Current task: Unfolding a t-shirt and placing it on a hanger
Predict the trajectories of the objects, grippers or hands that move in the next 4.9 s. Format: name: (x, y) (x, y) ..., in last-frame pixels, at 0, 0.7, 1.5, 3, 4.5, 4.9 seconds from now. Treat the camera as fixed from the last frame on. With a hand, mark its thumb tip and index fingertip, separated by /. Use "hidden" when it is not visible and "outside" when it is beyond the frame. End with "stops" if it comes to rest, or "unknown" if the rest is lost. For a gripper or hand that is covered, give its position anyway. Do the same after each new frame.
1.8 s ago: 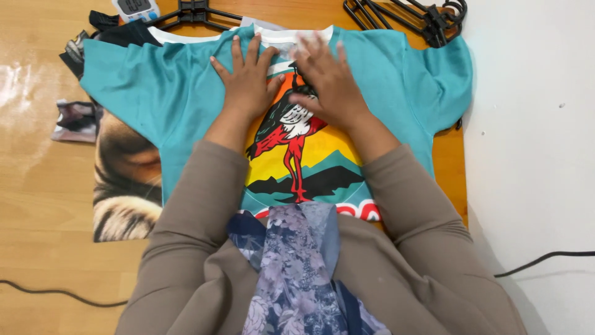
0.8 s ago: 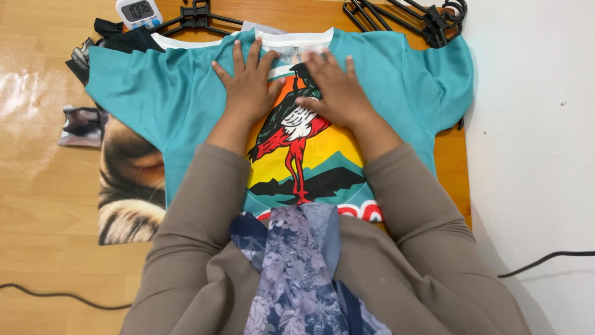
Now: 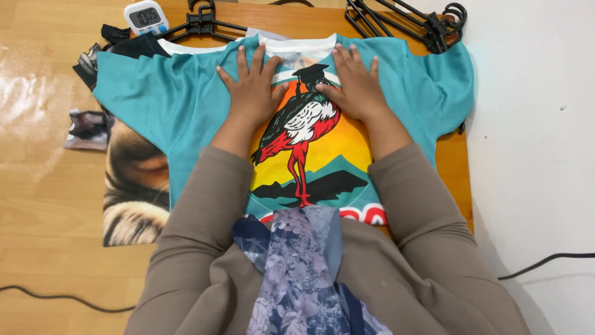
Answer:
right hand: (315, 86)/(332, 49) (309, 89)/(324, 51) (317, 83)/(337, 47) (319, 79)/(338, 43) (318, 78)/(338, 42) (296, 107)/(301, 62)

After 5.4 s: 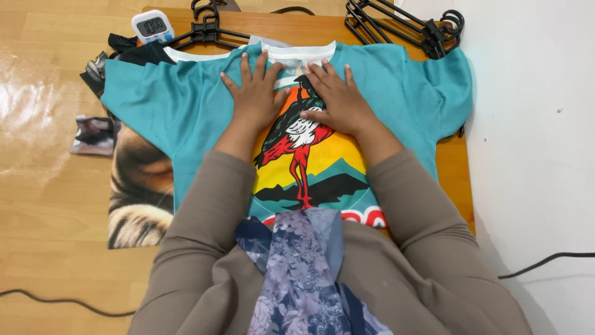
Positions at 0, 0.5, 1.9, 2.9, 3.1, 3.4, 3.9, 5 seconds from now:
right hand: (301, 110)/(309, 64) (314, 86)/(331, 49) (318, 82)/(339, 45) (300, 108)/(311, 64) (324, 82)/(344, 52) (294, 119)/(298, 74) (318, 86)/(337, 49) (309, 101)/(322, 61)

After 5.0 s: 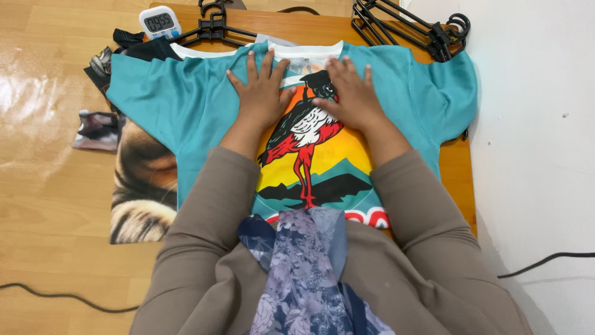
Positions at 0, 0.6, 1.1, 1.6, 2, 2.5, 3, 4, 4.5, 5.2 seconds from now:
right hand: (313, 99)/(326, 59) (301, 113)/(307, 68) (310, 92)/(326, 47) (328, 77)/(348, 47) (310, 101)/(321, 61) (306, 100)/(318, 52) (320, 82)/(338, 45) (302, 109)/(309, 65) (307, 94)/(320, 48) (304, 102)/(314, 54)

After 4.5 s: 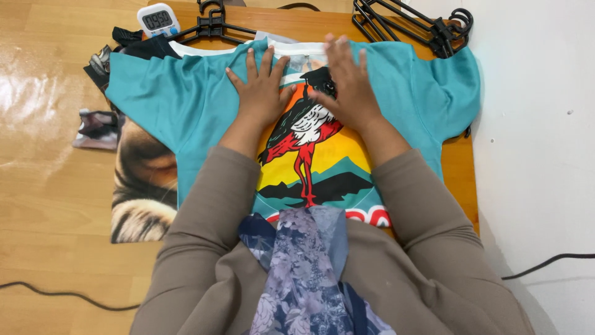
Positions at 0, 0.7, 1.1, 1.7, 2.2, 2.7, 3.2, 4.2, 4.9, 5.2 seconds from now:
right hand: (308, 94)/(321, 48) (304, 102)/(315, 53) (323, 83)/(342, 52) (321, 86)/(337, 50) (323, 84)/(343, 52) (325, 83)/(347, 55) (326, 84)/(346, 57) (319, 91)/(337, 59) (318, 90)/(331, 51) (315, 95)/(327, 58)

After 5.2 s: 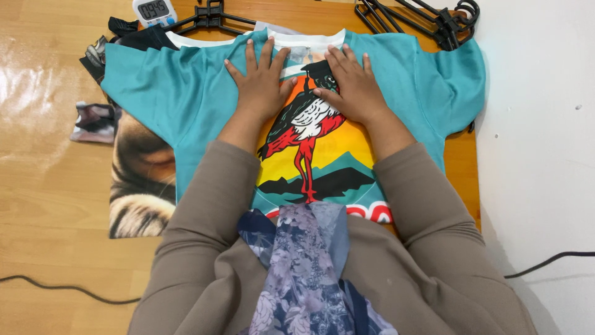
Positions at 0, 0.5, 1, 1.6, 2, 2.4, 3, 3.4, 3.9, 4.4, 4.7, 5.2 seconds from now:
right hand: (315, 86)/(327, 47) (315, 88)/(325, 48) (312, 91)/(320, 53) (312, 91)/(318, 54) (312, 91)/(320, 54) (316, 74)/(339, 28) (324, 66)/(352, 24) (324, 74)/(346, 44) (315, 85)/(330, 50) (315, 82)/(332, 45) (329, 67)/(353, 35) (321, 79)/(341, 46)

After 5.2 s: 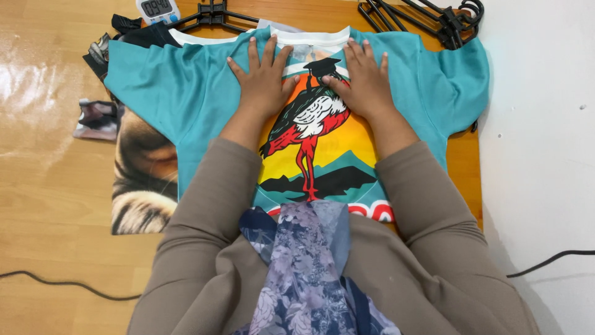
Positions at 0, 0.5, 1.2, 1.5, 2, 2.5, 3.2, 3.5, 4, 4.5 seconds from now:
right hand: (324, 77)/(344, 44) (316, 87)/(329, 48) (322, 80)/(339, 47) (330, 62)/(358, 21) (330, 70)/(353, 39) (320, 83)/(336, 47) (319, 86)/(336, 47) (328, 65)/(352, 27) (319, 83)/(335, 47) (315, 94)/(329, 50)

